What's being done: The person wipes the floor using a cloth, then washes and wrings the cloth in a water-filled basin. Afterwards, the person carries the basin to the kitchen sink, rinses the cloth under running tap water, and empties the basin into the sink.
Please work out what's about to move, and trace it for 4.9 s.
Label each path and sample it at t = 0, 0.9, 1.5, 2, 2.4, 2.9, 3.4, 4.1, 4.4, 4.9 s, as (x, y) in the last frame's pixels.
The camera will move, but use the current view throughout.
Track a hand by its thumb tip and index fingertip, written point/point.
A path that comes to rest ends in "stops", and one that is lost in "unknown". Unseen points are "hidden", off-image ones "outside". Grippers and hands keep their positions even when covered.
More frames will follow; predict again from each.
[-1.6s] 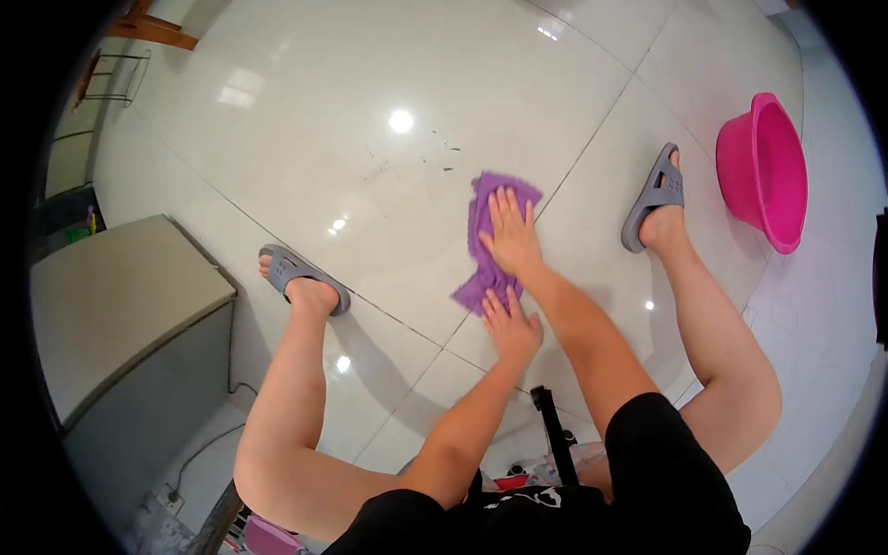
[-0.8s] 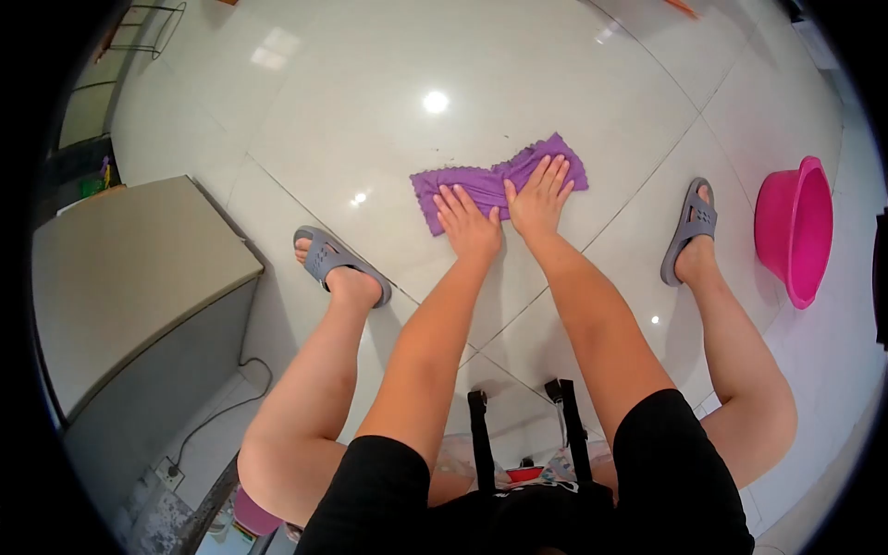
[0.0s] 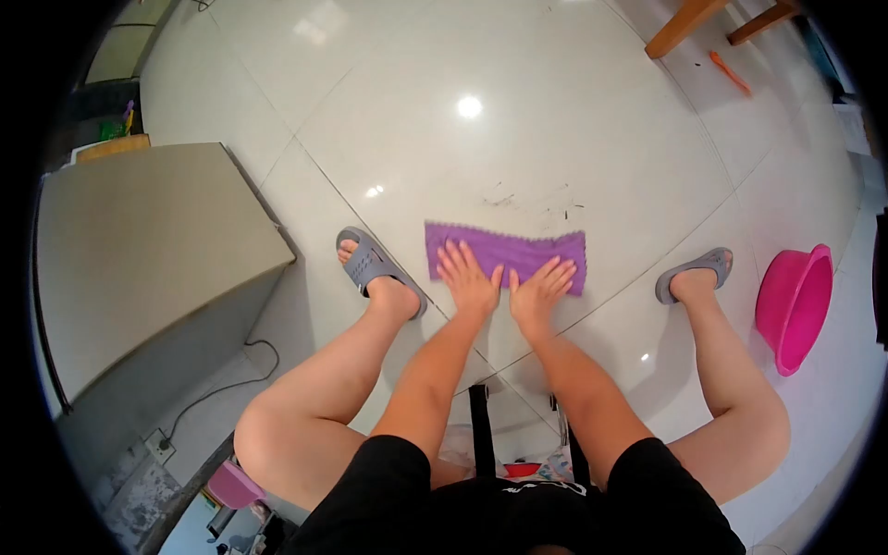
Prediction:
purple cloth: (505, 257) (584, 252) (549, 213) (481, 164) (461, 155) (420, 197) (536, 135) (468, 243) (468, 240) (400, 213)
left hand: (499, 266)/(459, 244) (586, 289)/(555, 262) (533, 252)/(508, 235) (461, 206)/(468, 187) (417, 193)/(435, 181) (393, 192)/(379, 149) (400, 206)/(379, 147) (419, 204)/(376, 181) (488, 217)/(442, 250) (414, 181)/(370, 210)
right hand: (514, 272)/(560, 258) (610, 220)/(650, 231) (550, 200)/(588, 174) (469, 188)/(491, 146) (440, 195)/(443, 151) (422, 225)/(410, 214) (544, 137)/(550, 112) (480, 239)/(502, 239) (547, 263)/(557, 261) (522, 220)/(522, 217)

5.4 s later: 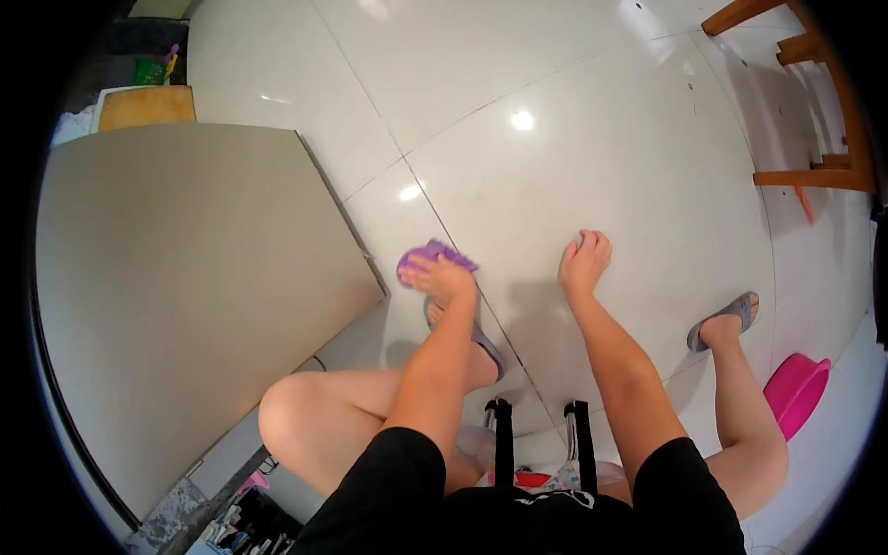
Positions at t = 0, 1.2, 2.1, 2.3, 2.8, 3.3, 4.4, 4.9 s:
purple cloth: (433, 261) (371, 210) (442, 260) (430, 249) (388, 243) (391, 244) (430, 237) (450, 264)
left hand: (440, 255)/(409, 258) (382, 202)/(368, 196) (453, 256)/(427, 241) (446, 249)/(421, 233) (392, 240)/(367, 236) (397, 240)/(372, 238) (447, 249)/(430, 221) (471, 273)/(450, 249)

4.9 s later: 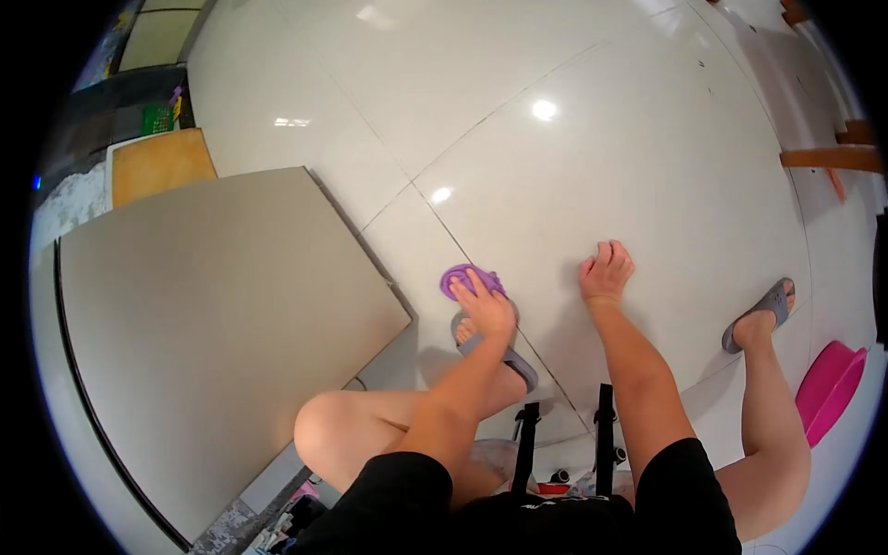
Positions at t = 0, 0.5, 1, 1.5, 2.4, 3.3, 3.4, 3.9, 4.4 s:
purple cloth: (470, 283) (467, 253) (535, 207) (548, 227) (588, 233) (523, 209) (525, 202) (667, 219) (725, 230)
left hand: (493, 290)/(469, 269) (482, 251)/(466, 234) (539, 231)/(543, 202) (564, 254)/(566, 228) (523, 261)/(466, 242) stops
right hand: (594, 260)/(603, 242) (593, 260)/(601, 243) (593, 259)/(602, 242) (620, 279)/(618, 268) (576, 196)/(599, 252) (518, 239)/(513, 208) (521, 234)/(517, 200) (654, 236)/(668, 212) (716, 230)/(729, 216)

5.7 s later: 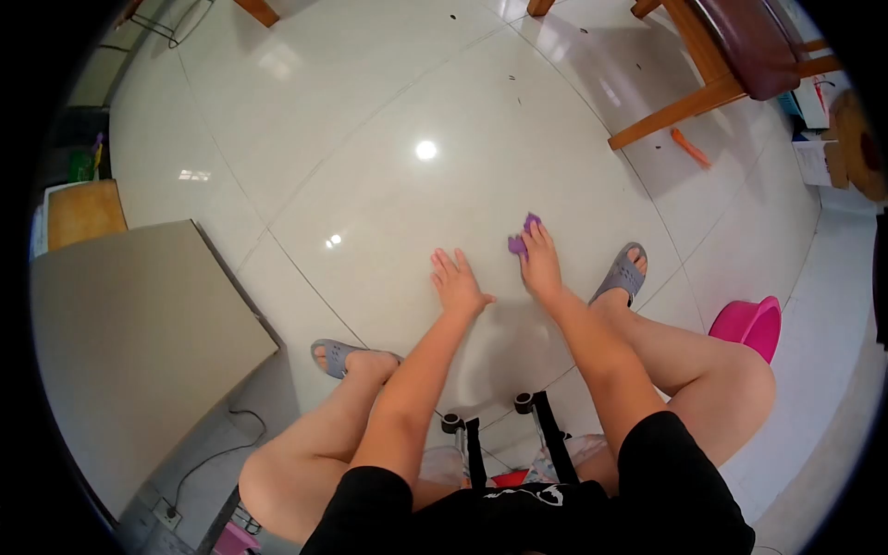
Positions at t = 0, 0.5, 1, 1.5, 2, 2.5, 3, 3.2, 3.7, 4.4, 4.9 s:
purple cloth: (526, 237) (527, 230) (525, 214) (524, 215) (584, 264) (576, 294) (558, 258) (619, 261) (635, 218) (683, 201) (669, 212)
right hand: (525, 256)/(525, 233) (525, 248)/(532, 222) (527, 230)/(530, 203) (522, 223)/(529, 197) (578, 273)/(587, 255) (570, 307)/(576, 295) (558, 276)/(561, 259) (612, 275)/(617, 264) (633, 223)/(630, 216) (677, 209)/(680, 200) (661, 220)/(668, 211)

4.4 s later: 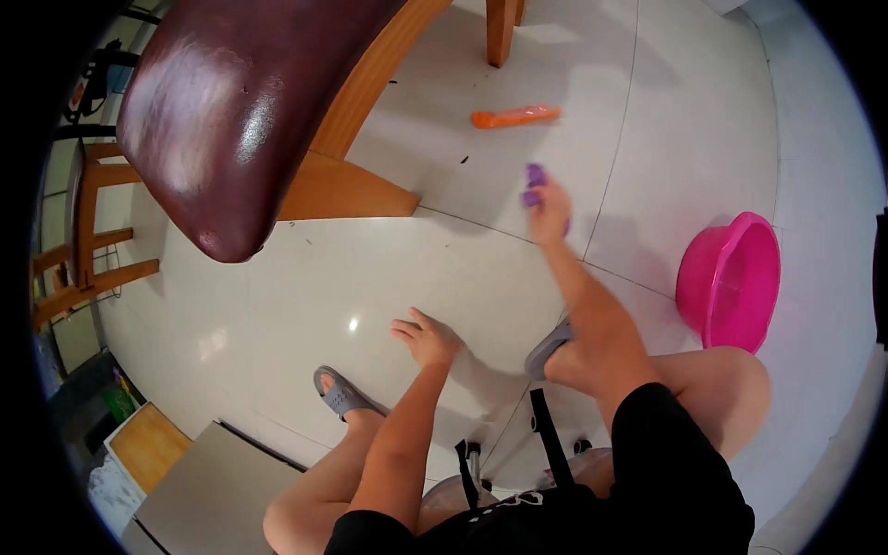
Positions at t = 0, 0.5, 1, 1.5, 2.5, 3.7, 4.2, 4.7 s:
purple cloth: (538, 191) (518, 229) (462, 293) (421, 302) (372, 292) (423, 313) (370, 315) (427, 356)
left hand: (458, 345)/(408, 313) (456, 343)/(408, 312) (447, 339)/(404, 308) (439, 334)/(405, 309) (393, 364)/(363, 339) (381, 361)/(362, 337) (400, 368)/(359, 337) (385, 373)/(354, 344)
right hand: (537, 206)/(532, 194) (513, 244)/(514, 230) (477, 297)/(461, 298) (436, 315)/(423, 304) (387, 296)/(374, 298) (432, 326)/(411, 313) (379, 320)/(362, 317) (428, 357)/(419, 340)

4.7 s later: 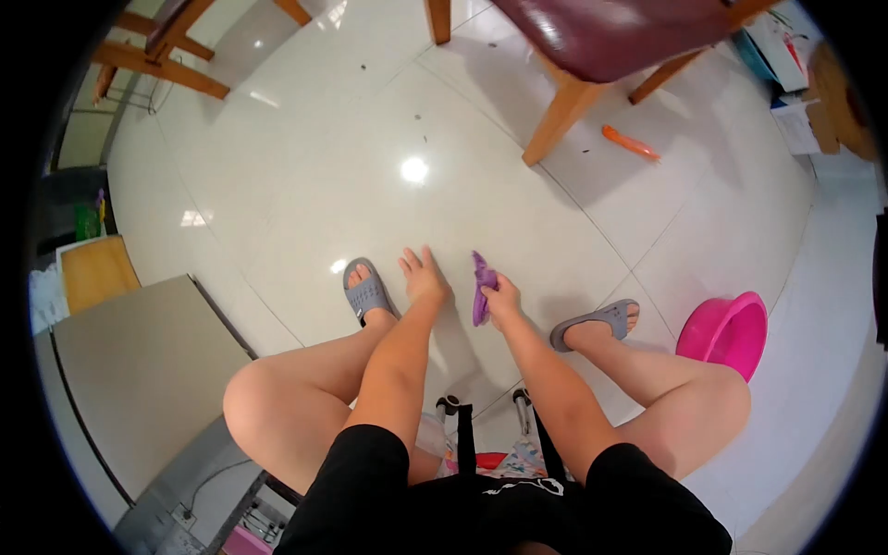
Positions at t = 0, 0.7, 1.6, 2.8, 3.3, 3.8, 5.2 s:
purple cloth: (483, 289) (549, 375) (607, 406) (635, 396) (599, 380) (609, 368) (604, 331)
pink plastic basin: (724, 336) (724, 336) (724, 336) (676, 344) (636, 342) (641, 352) (641, 352)
left hand: (437, 287)/(422, 246) (557, 367)/(576, 365) (623, 403)/(621, 391) (652, 391)/(649, 385) (616, 370)/(619, 367) (601, 354)/(605, 349) (594, 320)/(599, 335)
right hand: (484, 289)/(483, 271) (567, 359)/(562, 341) (679, 374)/(672, 366) (629, 373)/(629, 374) (587, 388)/(574, 378) (623, 382)/(620, 378) (622, 342)/(618, 347)

